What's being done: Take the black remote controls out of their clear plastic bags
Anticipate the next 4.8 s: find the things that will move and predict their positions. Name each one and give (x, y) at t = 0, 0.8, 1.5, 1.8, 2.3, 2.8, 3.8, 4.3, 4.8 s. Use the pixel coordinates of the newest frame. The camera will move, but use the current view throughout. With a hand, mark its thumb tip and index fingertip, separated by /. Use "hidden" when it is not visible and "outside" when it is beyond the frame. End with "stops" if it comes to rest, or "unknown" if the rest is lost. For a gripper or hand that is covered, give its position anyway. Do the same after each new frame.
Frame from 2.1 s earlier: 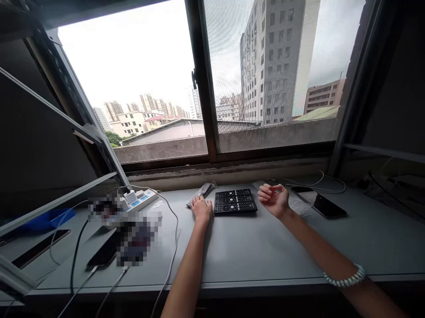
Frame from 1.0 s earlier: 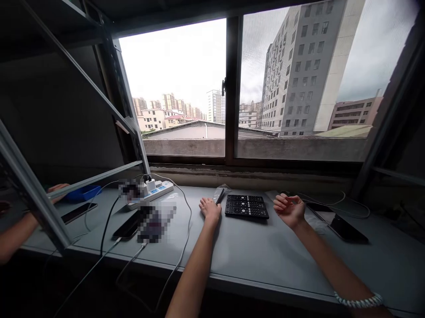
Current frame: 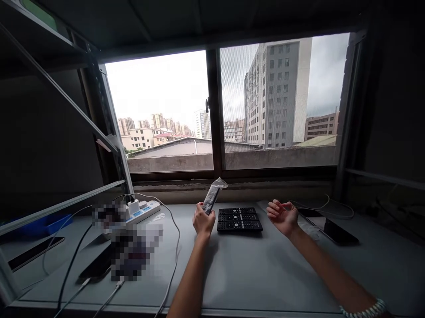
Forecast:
black remote control: (209, 202) (230, 209) (230, 214) (231, 216) (230, 216) (230, 214) (234, 217) stops
clear plastic bag: (212, 194) (237, 204) (237, 209) (238, 211) (237, 212) (236, 210) (239, 214) stops
left hand: (210, 211)/(203, 205) (227, 219)/(223, 214) (226, 222)/(228, 213) (229, 224)/(230, 214) (237, 222)/(230, 213) (235, 218)/(229, 211) (239, 222)/(232, 213) stops
right hand: (280, 205)/(283, 209) (258, 208)/(259, 207) (253, 212)/(254, 211) (256, 209)/(256, 209) (259, 208)/(250, 210) (253, 212)/(250, 213) (258, 212)/(255, 212) (253, 215)/(256, 223) (253, 214)/(253, 216)

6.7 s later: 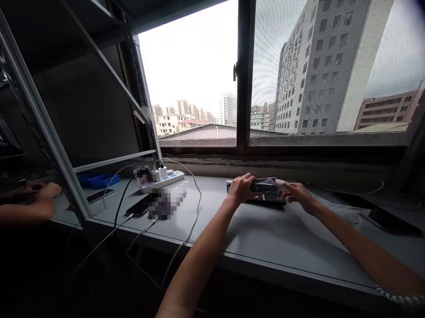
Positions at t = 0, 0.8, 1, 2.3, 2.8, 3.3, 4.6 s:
black remote control: (253, 185) (254, 186) (253, 186) hidden (273, 190) (265, 187) (260, 198)
clear plastic bag: (260, 184) (260, 185) (259, 184) (254, 169) (247, 168) (249, 172) (258, 173)
left hand: (263, 193)/(257, 184) (263, 194)/(256, 183) (261, 193)/(256, 182) (239, 174)/(238, 181) (237, 178)/(234, 182) (239, 183)/(235, 184) (247, 182)/(243, 181)

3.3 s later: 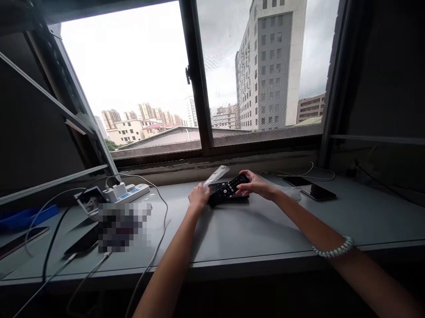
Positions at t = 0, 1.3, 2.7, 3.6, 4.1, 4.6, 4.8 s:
black remote control: (229, 188) (227, 200) (228, 204) stops
clear plastic bag: (216, 176) (223, 176) (234, 183) (266, 179) (264, 183) stops
left hand: (207, 188)/(205, 190) (214, 186)/(211, 186) (234, 191)/(227, 188) (251, 202)/(245, 182) (242, 209)/(234, 186) unknown
right hand: (236, 187)/(239, 174) (231, 210)/(224, 192) (247, 177)/(242, 172) (280, 166)/(281, 169) (273, 174)/(274, 173) (261, 189)/(259, 179) (260, 188)/(259, 179)

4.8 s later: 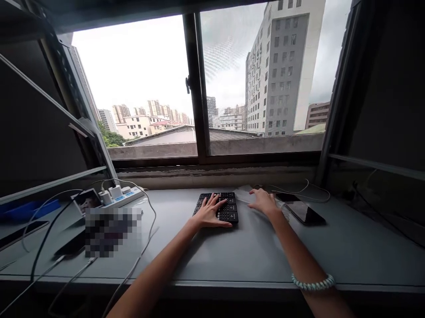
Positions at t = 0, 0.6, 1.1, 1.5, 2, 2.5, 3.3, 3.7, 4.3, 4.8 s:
black remote control: (216, 219) (215, 224) (213, 225) (212, 222) (211, 214) (194, 208) (190, 209) (203, 201) (218, 198) (226, 198)
clear plastic bag: (257, 196) (257, 196) (257, 196) (257, 196) (257, 196) (251, 201) (230, 220) (229, 219) stops
black remote control: (216, 210) (212, 214) (209, 216) (210, 213) (205, 207) (189, 203) (185, 206) stops
black remote control: (217, 202) (211, 206) (208, 207) (208, 205) (201, 202) (184, 199) (180, 203) stops
black remote control: (217, 196) (214, 198) (212, 199) (211, 198) (199, 197) (179, 197) (175, 198) stops
left hand: (232, 228)/(227, 200) (232, 231)/(226, 202) (229, 233)/(224, 202) (227, 229)/(222, 201) (226, 214)/(208, 198) (207, 204)/(188, 196) (201, 204)/(198, 196) (219, 201)/(219, 189) (231, 207)/(230, 195) (239, 229)/(241, 220)
right hand: (250, 205)/(250, 195) (249, 202)/(248, 199) (248, 201)/(247, 199) (249, 201)/(248, 201) (245, 203)/(242, 202) (251, 206)/(251, 199) (225, 223)/(223, 219) (225, 206)/(225, 192) (228, 195)/(227, 191) (234, 203)/(226, 196)

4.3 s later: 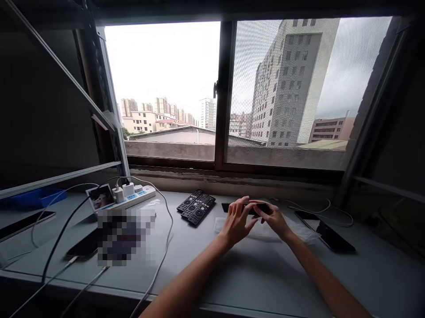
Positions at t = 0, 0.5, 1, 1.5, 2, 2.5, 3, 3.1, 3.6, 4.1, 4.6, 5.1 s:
black remote control: (246, 208) (251, 209) (260, 199) (260, 200) (262, 200) (263, 202) (260, 203) (258, 201) (259, 206) (260, 210) (262, 211) (263, 204)
clear plastic bag: (247, 230) (243, 228) (232, 221) (240, 227) (226, 239) (211, 225) (214, 215) (216, 216) (223, 222) (239, 232) (238, 234) (223, 226)
left hand: (257, 220)/(255, 206) (263, 244)/(263, 234) (243, 227)/(244, 225) (250, 235)/(254, 233) (258, 237)/(253, 234) (236, 211)/(239, 213) (239, 212)/(242, 216) (242, 215)/(246, 218) (241, 221)/(245, 224) (251, 235)/(253, 238) (250, 236)/(253, 239) (240, 224)/(245, 229)
right hand: (254, 207)/(250, 202) (257, 215)/(248, 207) (268, 208)/(261, 200) (264, 207)/(262, 202) (263, 206)/(262, 203) (270, 209)/(266, 210) (266, 209)/(262, 209) (263, 208)/(259, 207) (262, 209)/(259, 203) (262, 215)/(262, 207) (264, 214)/(264, 207) (267, 210)/(264, 202)

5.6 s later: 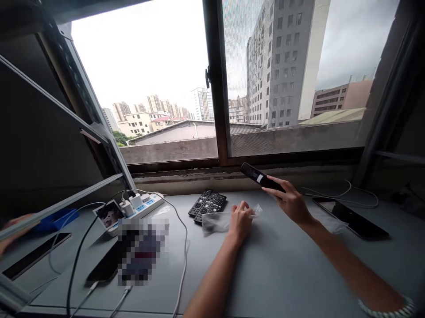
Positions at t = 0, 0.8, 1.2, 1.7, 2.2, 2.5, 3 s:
black remote control: (263, 179) (284, 190) (284, 196) (282, 200) (275, 203) (268, 205) (257, 214)
clear plastic bag: (228, 220) (224, 219) (225, 217) (228, 223) (225, 226) (220, 228) (219, 227)
left hand: (249, 215)/(254, 215) (245, 209)/(247, 211) (245, 208)/(248, 210) (262, 221)/(257, 212) (258, 220)/(254, 216) (255, 218)/(250, 213) (257, 217)/(253, 210)
right hand: (275, 192)/(262, 189) (300, 180)/(298, 180) (301, 184)/(297, 183) (293, 185)/(289, 184) (287, 186)/(281, 191) (279, 191)/(273, 194) (262, 203)/(257, 204)

